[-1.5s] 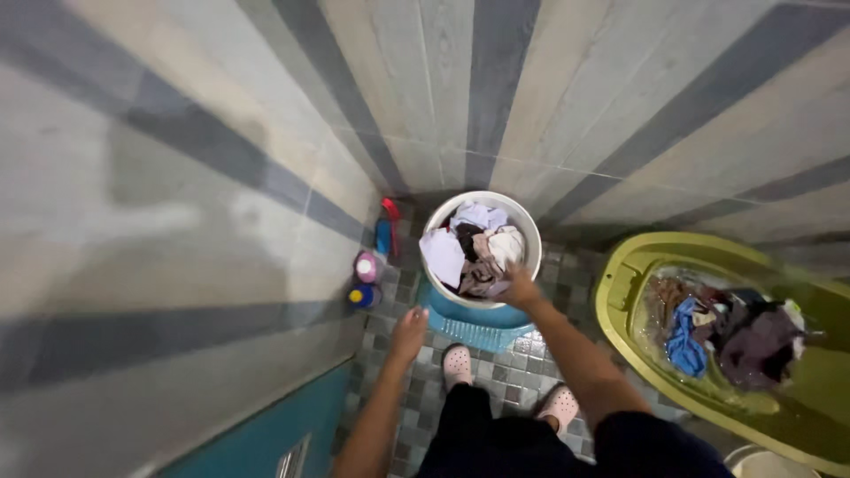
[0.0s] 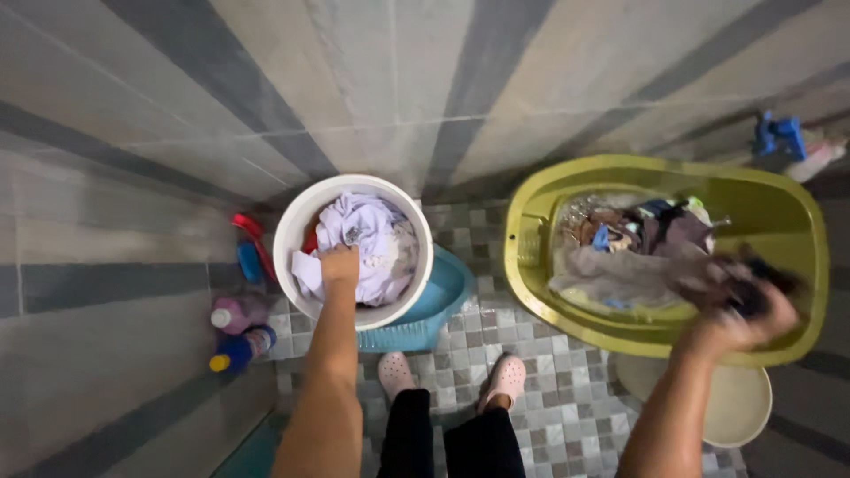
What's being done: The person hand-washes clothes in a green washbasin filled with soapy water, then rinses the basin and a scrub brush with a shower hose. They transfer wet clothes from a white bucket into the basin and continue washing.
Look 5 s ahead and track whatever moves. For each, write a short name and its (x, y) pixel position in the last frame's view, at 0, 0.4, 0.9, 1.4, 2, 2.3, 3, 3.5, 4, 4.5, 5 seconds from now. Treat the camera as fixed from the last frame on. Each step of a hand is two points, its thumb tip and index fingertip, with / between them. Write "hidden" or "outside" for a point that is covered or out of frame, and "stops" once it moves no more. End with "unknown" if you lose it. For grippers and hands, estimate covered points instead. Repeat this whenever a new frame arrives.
bunch of brown, black and white clothes: (724, 285) (666, 280) (666, 280) (666, 280) hidden hidden hidden hidden hidden hidden hidden
lavender shirt bundled with white cloth: (364, 246) (356, 237) (358, 255) (367, 363) (666, 409) (672, 378) (664, 411) stops
bunch of red, striped orange and black clothes: (309, 240) (309, 240) (309, 240) (309, 240) (309, 240) (309, 240) (309, 240) (309, 240) (391, 273) (398, 309) (509, 374)
left hand: (350, 251)/(351, 246) (367, 261)/(389, 250) (364, 286)/(366, 283) (408, 442)/(398, 434) outside (592, 382)/(595, 343) (403, 343)/(384, 315) (367, 329)/(335, 290) (368, 349)/(337, 307) (365, 367)/(319, 308) (439, 399)/(428, 350)
right hand: (713, 280)/(759, 281) (556, 315)/(582, 292) (545, 320)/(549, 309) (389, 326)/(381, 312) (651, 404)/(645, 392) (669, 396)/(676, 395) (568, 358)/(587, 343) (372, 304)/(393, 255) (358, 307)/(357, 261) (396, 355)/(407, 345) outside

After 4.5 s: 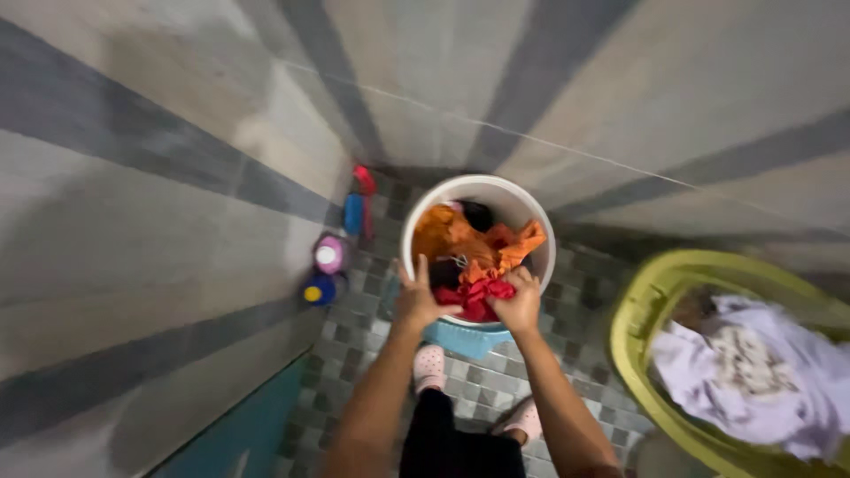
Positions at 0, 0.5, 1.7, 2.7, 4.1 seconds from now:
bunch of red, striped orange and black clothes: (485, 270) (608, 322) outside (760, 385) (760, 385)
bunch of orange, pink and black clothes: (445, 223) (445, 223) (445, 223) (445, 223) (500, 349)
left hand: (457, 313)/(417, 257) (531, 347)/(519, 300) (721, 334)/(732, 310) (405, 306)/(387, 284) (419, 326)/(390, 307)
right hand: (490, 298)/(502, 287) (677, 422)/(719, 413) outside (550, 301)/(552, 281) (527, 358)/(545, 332)

